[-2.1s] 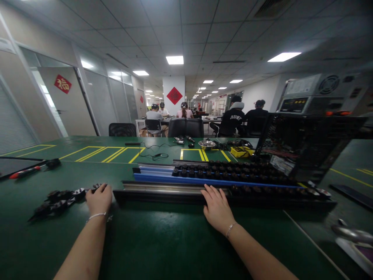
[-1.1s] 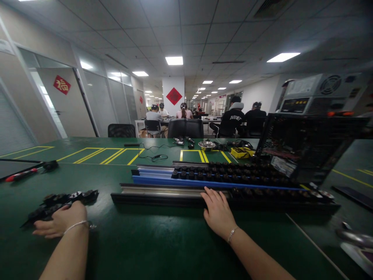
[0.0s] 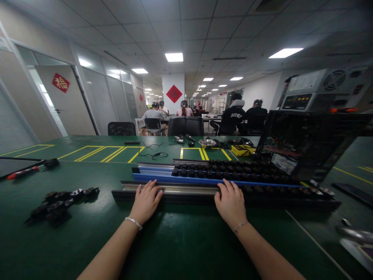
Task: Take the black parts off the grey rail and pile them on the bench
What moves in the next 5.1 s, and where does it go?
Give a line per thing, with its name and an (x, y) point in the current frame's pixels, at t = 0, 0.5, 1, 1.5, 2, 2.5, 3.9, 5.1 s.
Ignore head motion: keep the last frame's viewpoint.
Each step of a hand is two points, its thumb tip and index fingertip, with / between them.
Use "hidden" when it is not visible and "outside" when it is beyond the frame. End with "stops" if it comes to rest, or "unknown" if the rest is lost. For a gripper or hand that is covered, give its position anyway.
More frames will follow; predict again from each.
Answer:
black plastic part: hidden (223, 188) (223, 189) (219, 188) (216, 188) (213, 189) (206, 189) (200, 189)
left hand: (161, 193)/(161, 190) (161, 193)/(161, 187) (161, 193)/(161, 188) (161, 193)/(162, 189) (161, 193)/(161, 189) (161, 193)/(162, 189) (161, 193)/(161, 190) (168, 197)/(168, 190)
right hand: (220, 193)/(219, 185) (220, 193)/(223, 181) (220, 193)/(227, 183) (220, 193)/(224, 183) (219, 194)/(220, 184) (217, 195)/(216, 186) (212, 197)/(209, 187) (209, 203)/(203, 186)

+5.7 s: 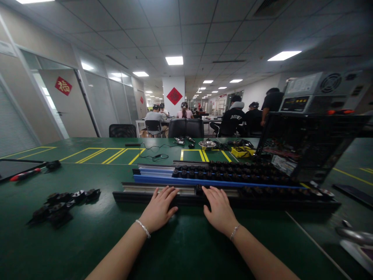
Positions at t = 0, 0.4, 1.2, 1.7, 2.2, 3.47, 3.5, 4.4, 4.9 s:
black plastic part: (199, 190) (197, 190) (194, 189) (193, 190) (189, 189) (183, 188) (183, 188) (173, 188) (168, 188)
right hand: (208, 205)/(202, 188) (206, 207)/(201, 188) (204, 208)/(198, 192) (202, 209)/(196, 195) (200, 212)/(194, 194) (206, 206)/(201, 192) stops

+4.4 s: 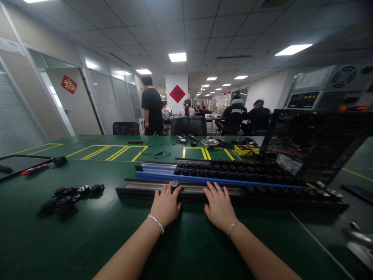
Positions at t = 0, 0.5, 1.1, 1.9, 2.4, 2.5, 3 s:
black plastic part: (175, 185) (169, 185) (164, 185) (160, 185) (156, 185) (155, 185) (151, 184)
left hand: (179, 203)/(181, 186) (175, 201)/(175, 185) (170, 200)/(170, 185) (169, 194)/(166, 184) (165, 192)/(162, 184) (164, 191)/(161, 184) (160, 190)/(157, 183)

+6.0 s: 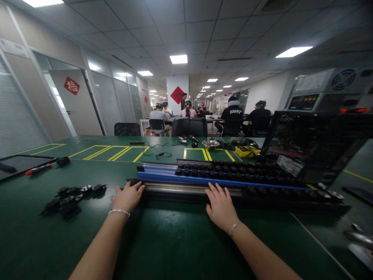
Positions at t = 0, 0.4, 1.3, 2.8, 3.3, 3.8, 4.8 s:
black plastic part: (135, 183) (133, 183) (129, 183) (123, 183) (121, 183) (119, 182) (105, 188)
left hand: (143, 185)/(141, 182) (141, 185)/(139, 182) (137, 185)/(136, 182) (132, 185)/(131, 181) (130, 183)/(127, 181) (128, 182)/(126, 180) (117, 185)/(114, 186)

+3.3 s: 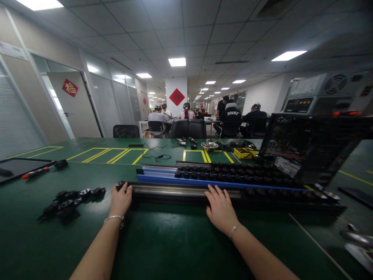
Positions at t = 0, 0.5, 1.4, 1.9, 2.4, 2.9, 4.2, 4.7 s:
black plastic part: (121, 186) (118, 185) (104, 192) (91, 201) (87, 205) stops
black plastic part: (244, 194) (244, 194) (244, 194) (244, 194) (244, 194) hidden (231, 189) (229, 190)
left hand: (129, 186)/(126, 184) (127, 185)/(125, 183) (116, 188)/(113, 189) (107, 194)/(100, 200) (142, 183)/(138, 176) (172, 198)/(173, 190) (171, 198)/(173, 191) unknown
right hand: (209, 206)/(205, 193) (210, 206)/(205, 194) (210, 206)/(205, 194) (210, 207)/(205, 194) (209, 206)/(205, 193) (230, 191)/(230, 184) (228, 192)/(230, 182) (227, 193)/(231, 184)

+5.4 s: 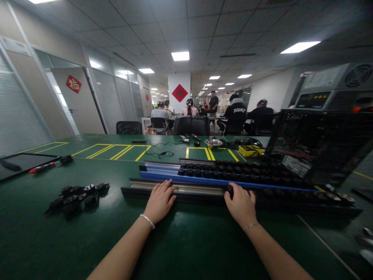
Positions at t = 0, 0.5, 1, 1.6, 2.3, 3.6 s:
black plastic part: (230, 190) (227, 190) (223, 189) (219, 189) (214, 189) (208, 188)
right hand: (228, 192)/(229, 186) (227, 192)/(226, 185) (225, 193)/(224, 185) (223, 194)/(220, 185) (220, 197)/(217, 188) (216, 201)/(211, 188)

